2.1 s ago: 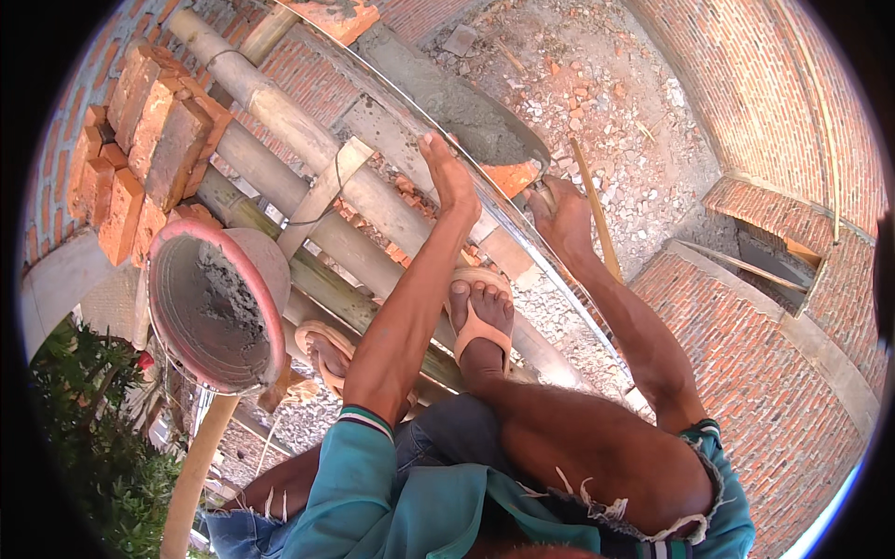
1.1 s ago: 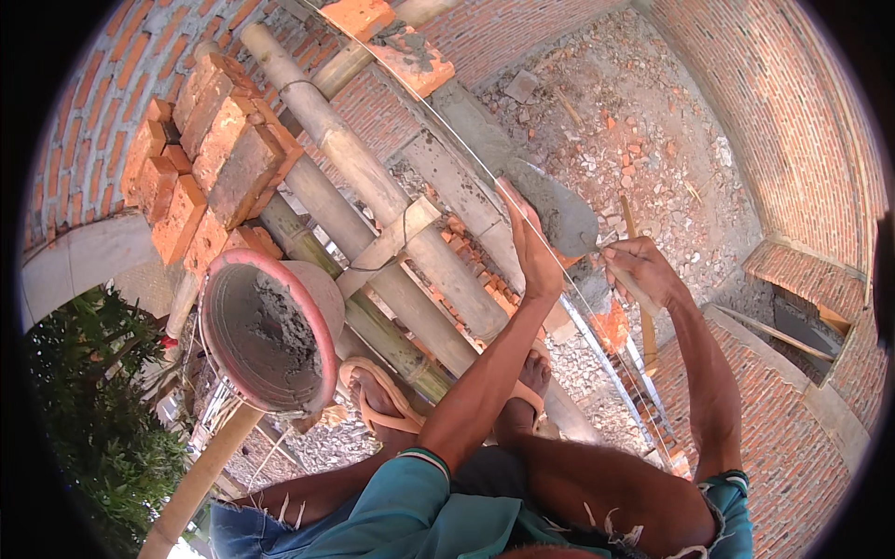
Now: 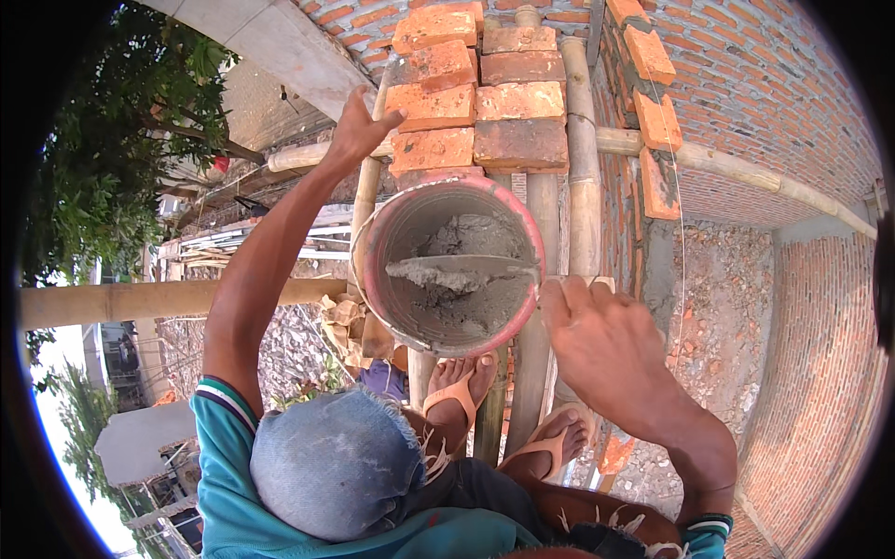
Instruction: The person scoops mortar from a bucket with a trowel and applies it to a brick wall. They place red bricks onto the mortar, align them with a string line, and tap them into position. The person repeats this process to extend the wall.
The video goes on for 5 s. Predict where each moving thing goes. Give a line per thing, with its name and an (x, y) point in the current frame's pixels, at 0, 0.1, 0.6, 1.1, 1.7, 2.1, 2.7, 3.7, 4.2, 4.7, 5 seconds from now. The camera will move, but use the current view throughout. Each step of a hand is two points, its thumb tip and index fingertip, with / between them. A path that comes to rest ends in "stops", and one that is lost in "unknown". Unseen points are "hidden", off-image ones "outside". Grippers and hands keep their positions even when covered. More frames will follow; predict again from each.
steel trowel with wooden handle: (503, 271) (481, 279) (503, 277) (503, 277) (503, 277) (503, 277) (503, 277) (503, 277) (498, 278) (494, 278) (511, 312)
dark gray-stained brick: (520, 144) (520, 144) (520, 144) (503, 141) (659, 173) (732, 282) (660, 247) (660, 250) (664, 264) stops
left hand: (406, 109)/(363, 88) (438, 103)/(403, 52) (441, 64)/(430, 25) (471, 167)/(487, 114) (418, 105)/(387, 88) (405, 106)/(383, 95) (403, 106)/(369, 96) (378, 94)/(375, 99) (358, 73)/(362, 78) (338, 113)/(336, 117) (334, 229)/(362, 234)
right hand: (565, 329)/(572, 316) (521, 331)/(528, 309) (556, 209)/(570, 202) (517, 182)/(527, 134) (652, 196)/(667, 186) (723, 284)/(746, 274) (636, 263)/(659, 236) (642, 280)/(671, 258) (542, 316)/(564, 277) (469, 315)/(480, 291) (544, 352)/(560, 344)

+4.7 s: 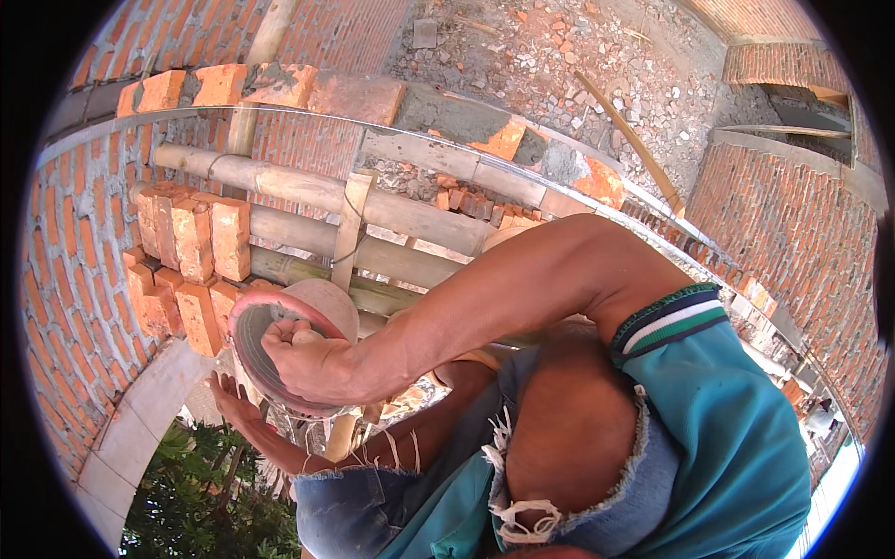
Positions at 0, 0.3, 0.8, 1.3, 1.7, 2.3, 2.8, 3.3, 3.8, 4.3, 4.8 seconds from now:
steel trowel with wooden handle: (301, 335) (305, 359) (349, 284) (458, 297) (489, 300) (487, 305) (504, 296) (534, 294) (603, 219) (585, 185) (578, 238)
pink mortar bucket: (294, 347) (292, 352) (278, 355) (379, 317) (439, 291) (475, 287) (471, 303) (439, 295) (394, 278) (390, 284) (480, 298)
left hand: (206, 379)/(213, 372) (278, 415)/(294, 383) (259, 396)/(270, 357) (265, 348)/(293, 306) (326, 293)/(360, 260) (320, 312)/(344, 271) (334, 323)/(358, 297) (300, 326)/(318, 295) (263, 280)/(289, 255) (264, 297)/(285, 270) (367, 305)/(392, 285)
right hand: (324, 370)/(310, 349) (351, 333)/(344, 318) (408, 263)/(387, 247) (483, 309)/(502, 289) (512, 330)/(529, 313) (519, 320)/(527, 313) (543, 315)/(554, 313) (585, 320)/(585, 317) (627, 249)/(627, 264) (602, 215)/(609, 205) (635, 284)/(640, 267)

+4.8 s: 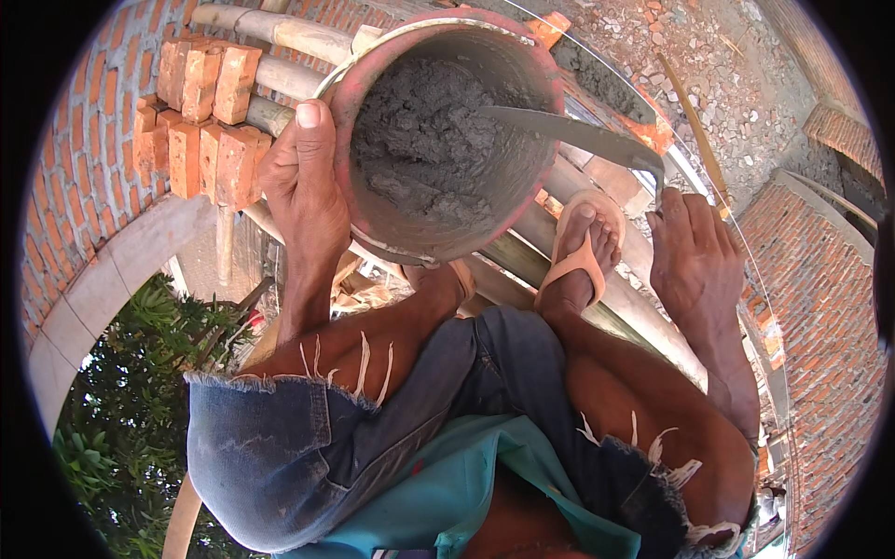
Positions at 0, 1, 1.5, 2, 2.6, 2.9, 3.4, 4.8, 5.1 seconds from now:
steel trowel with wooden handle: (601, 143) (506, 174) (653, 204) (666, 157) (624, 125) (639, 143) (674, 199) (672, 185) (579, 146)
pink mortar bucket: (442, 137) (419, 131) (351, 133) (337, 133) (358, 135) (355, 135) (346, 136) (377, 140) (453, 143)
left hand: (304, 113)/(349, 111) (269, 119)/(311, 104) (236, 122)/(263, 113) (235, 121)/(257, 111) (230, 113)/(260, 100) (228, 114)/(260, 101) (225, 117)/(249, 110) (231, 133)/(258, 109) (317, 130)/(364, 106)
right hand: (659, 223)/(670, 202) (555, 205)/(570, 208) (674, 250)/(670, 261) (682, 198)/(693, 194) (642, 165)/(643, 180) (650, 180)/(653, 193) (683, 233)/(664, 245) (680, 239)/(689, 236) (630, 222)/(636, 201)

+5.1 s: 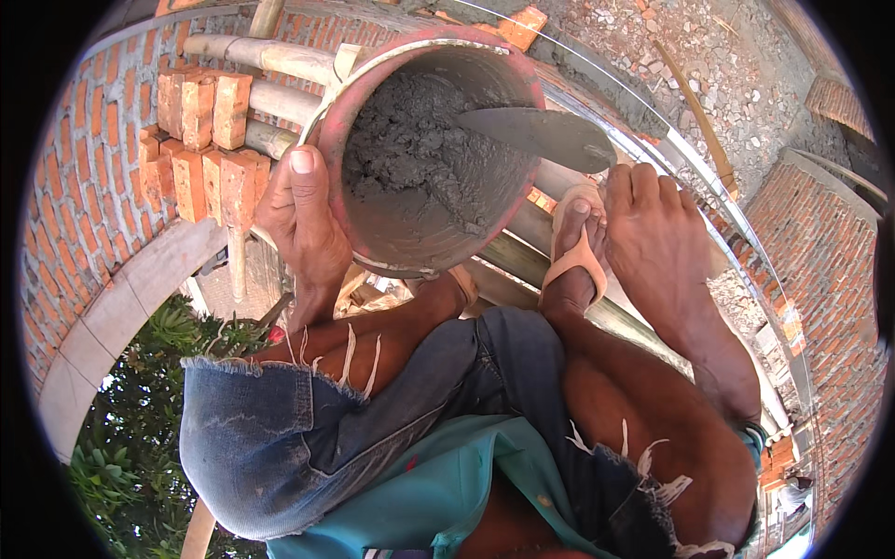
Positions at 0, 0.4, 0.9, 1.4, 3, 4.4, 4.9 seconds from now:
steel trowel with wooden handle: (562, 140) (498, 218) (671, 201) (700, 172) (622, 96) (441, 139) (485, 167)
pink mortar bucket: (425, 151) (419, 156) (364, 138) (351, 141) (356, 150) (334, 177) (325, 184)
left hand: (292, 153)/(338, 125) (300, 160)/(343, 136) (220, 151)/(252, 129) (217, 135)/(248, 120) (230, 151)/(254, 138) (246, 193)/(292, 177) (235, 236)/(258, 206)
right hand: (622, 213)/(627, 191) (565, 231)/(582, 232) (693, 244)/(690, 256) (697, 216)/(704, 220) (657, 137)/(659, 134) (501, 159)/(503, 144) (553, 197)/(556, 184)

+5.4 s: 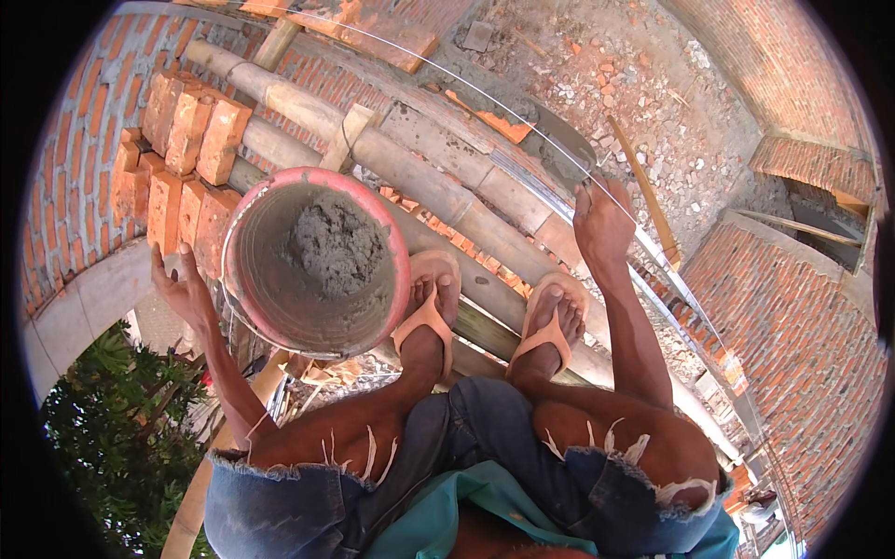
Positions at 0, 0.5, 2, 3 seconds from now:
steel trowel with wooden handle: (566, 147) (550, 158) (349, 233) (349, 233)
red brick: hidden hidden (569, 16) (471, 83)
left hand: (184, 248)/(159, 246) (242, 236)/(200, 218) unknown
right hand: (584, 189)/(593, 182) (569, 192)/(572, 212) (558, 24)/outside (491, 122)/(473, 83)

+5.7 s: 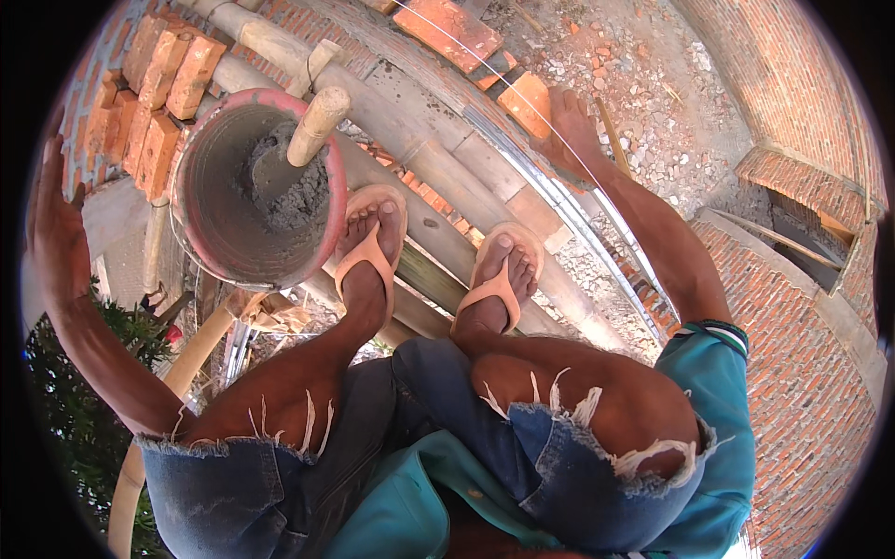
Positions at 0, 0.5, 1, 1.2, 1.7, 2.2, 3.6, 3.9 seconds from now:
steel trowel with wooden handle: (291, 157) (291, 157) (291, 157) (291, 157) (291, 157) (347, 159) (629, 296) (620, 268)
short red-orange brick: hidden hidden (120, 126) (120, 126) (122, 122) hidden (575, 165) (573, 166)
right hand: (532, 144)/(550, 95) (725, 126)/(727, 113) (595, 222)/(602, 165) (408, 142)/(340, 107) (384, 209)/(337, 159) (319, 190)/(336, 171) (592, 332)/(580, 333) (589, 308)/(572, 305)

